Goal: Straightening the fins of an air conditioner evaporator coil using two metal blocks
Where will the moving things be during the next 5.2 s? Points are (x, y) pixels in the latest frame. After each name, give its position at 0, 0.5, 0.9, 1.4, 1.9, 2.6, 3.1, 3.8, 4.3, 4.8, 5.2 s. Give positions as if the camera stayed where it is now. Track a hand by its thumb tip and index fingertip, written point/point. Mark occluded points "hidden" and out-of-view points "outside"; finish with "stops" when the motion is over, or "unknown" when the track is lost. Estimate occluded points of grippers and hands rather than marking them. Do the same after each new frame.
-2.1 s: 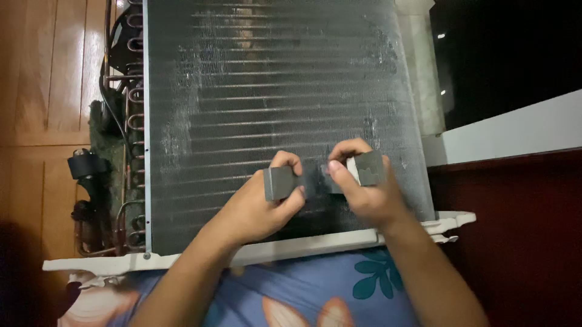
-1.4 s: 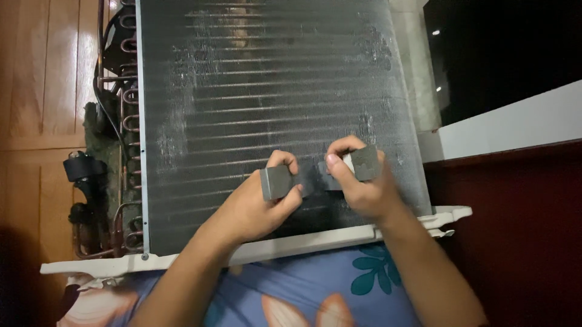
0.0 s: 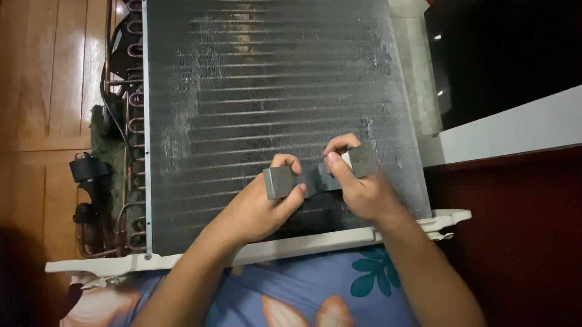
plain gray metal block: (285, 182) (284, 181) (284, 180) (283, 180) (282, 178) (285, 180) (284, 180) (285, 181) (272, 169) (283, 179) (276, 178)
gray metal block with white band: (351, 165) (348, 165) (348, 164) (352, 164) (358, 164) (355, 165) (354, 168) (352, 167) (362, 163) (357, 165) (355, 167)
left hand: (301, 188)/(299, 173) (301, 188)/(299, 171) (301, 188)/(299, 171) (299, 185)/(297, 170) (295, 179)/(292, 165) (299, 186)/(298, 171) (300, 186)/(298, 170) (302, 187)/(300, 170) (286, 181)/(283, 166) (298, 185)/(296, 170) (292, 180)/(290, 168)
right hand: (332, 155)/(326, 157) (328, 160)/(323, 155) (329, 156)/(321, 155) (336, 153)/(324, 153) (351, 145)/(339, 148) (337, 152)/(329, 155) (335, 156)/(327, 158) (334, 157)/(325, 156) (347, 150)/(338, 151) (338, 152)/(330, 154) (334, 158)/(327, 158)

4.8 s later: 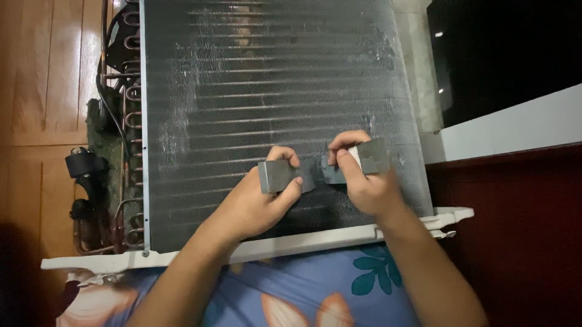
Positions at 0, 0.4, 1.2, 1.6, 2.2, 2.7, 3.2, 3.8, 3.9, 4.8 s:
plain gray metal block: (283, 175) (276, 174) (279, 176) (280, 176) (282, 180) (270, 167) stops
gray metal block with white band: (358, 161) (356, 163) (354, 168) (354, 168) (352, 171) (374, 164) (374, 174) (364, 177) (375, 165) (348, 159)
left hand: (298, 181)/(296, 166) (292, 176)/(290, 163) (296, 180)/(292, 168) (297, 181)/(293, 168) (299, 181)/(295, 169) (285, 172)/(280, 161) (286, 173)/(282, 163) (284, 171)/(281, 162) stops
right hand: (340, 148)/(331, 149) (335, 154)/(328, 154) (328, 159)/(323, 159) (328, 159)/(323, 159) (329, 167)/(322, 162) (350, 154)/(355, 154) (354, 168)/(364, 183) (339, 165)/(349, 175) (351, 158)/(363, 163) (324, 162)/(323, 138)

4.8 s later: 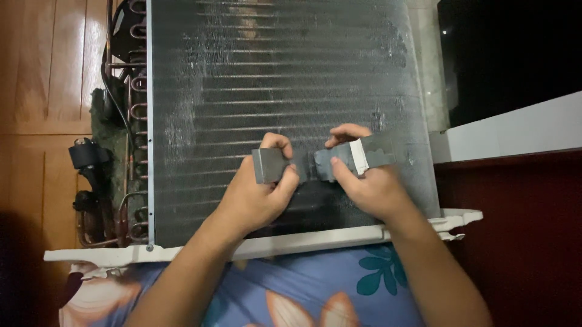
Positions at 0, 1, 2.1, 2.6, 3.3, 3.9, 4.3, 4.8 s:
right hand: (332, 159)/(333, 135) (328, 164)/(328, 140) (321, 169)/(328, 155) (335, 164)/(329, 157) (330, 165)/(324, 156) (334, 162)/(330, 151) (328, 163)/(324, 151) (328, 163)/(325, 149)

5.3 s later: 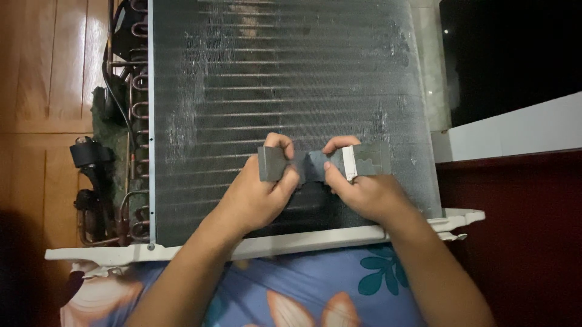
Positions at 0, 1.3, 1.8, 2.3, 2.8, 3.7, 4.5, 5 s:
plain gray metal block: (277, 164) (286, 169) (286, 170) (290, 172) (283, 170) (287, 172) (279, 163) (286, 169)
gray metal block with white band: (350, 162) (360, 158) (358, 159) (357, 159) (361, 159) (358, 160) (382, 150) (364, 159)
left hand: (290, 169)/(291, 158) (303, 168)/(301, 160) (301, 172)/(300, 162) (307, 175)/(307, 164) (299, 169)/(299, 159) (302, 174)/(302, 164) (297, 166)/(295, 155) (303, 172)/(303, 162)
right hand: (329, 166)/(327, 153) (342, 154)/(334, 154) (342, 158)/(337, 155) (340, 161)/(332, 157) (346, 156)/(340, 156) (343, 158)/(335, 154) (358, 146)/(350, 144) (345, 158)/(341, 153)

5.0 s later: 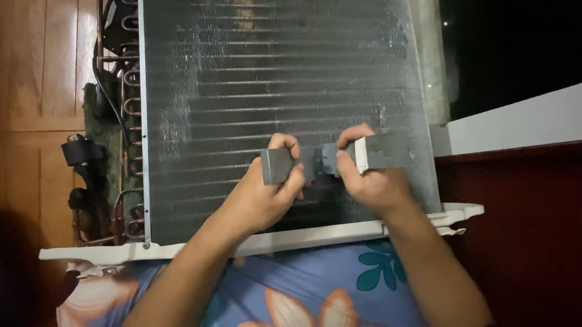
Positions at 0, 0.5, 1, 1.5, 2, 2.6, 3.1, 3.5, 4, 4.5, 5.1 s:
gray metal block with white band: (363, 154) (370, 145) (369, 157) (365, 158) (361, 160) (355, 162) (356, 161) (351, 157) (371, 151) (367, 155) (363, 156)
left hand: (301, 168)/(300, 158) (291, 157)/(296, 143) (299, 165)/(300, 148) (296, 164)/(291, 145) (299, 164)/(295, 148) (300, 165)/(298, 150) (301, 166)/(298, 150) (303, 165)/(300, 150) (294, 159)/(292, 144) (301, 162)/(298, 148) (302, 162)/(299, 148)
right hand: (343, 153)/(340, 148) (357, 136)/(359, 135) (365, 131)/(353, 146) (359, 137)/(359, 144) (357, 140)/(357, 149) (350, 138)/(350, 146) (355, 138)/(348, 152) (343, 133)/(334, 145) (378, 125)/(358, 140) (362, 127)/(347, 145) (361, 132)/(344, 148)

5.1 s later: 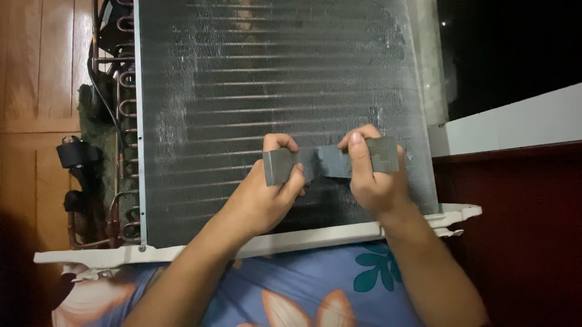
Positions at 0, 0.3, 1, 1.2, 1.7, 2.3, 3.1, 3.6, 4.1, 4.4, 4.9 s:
right hand: (359, 135)/(342, 151) (359, 131)/(343, 148) (359, 134)/(341, 151) (356, 133)/(341, 149) (345, 139)/(330, 153) (364, 132)/(350, 150) (360, 134)/(344, 150) (362, 132)/(346, 150) (356, 130)/(338, 150) (381, 125)/(360, 142) (367, 128)/(350, 146)

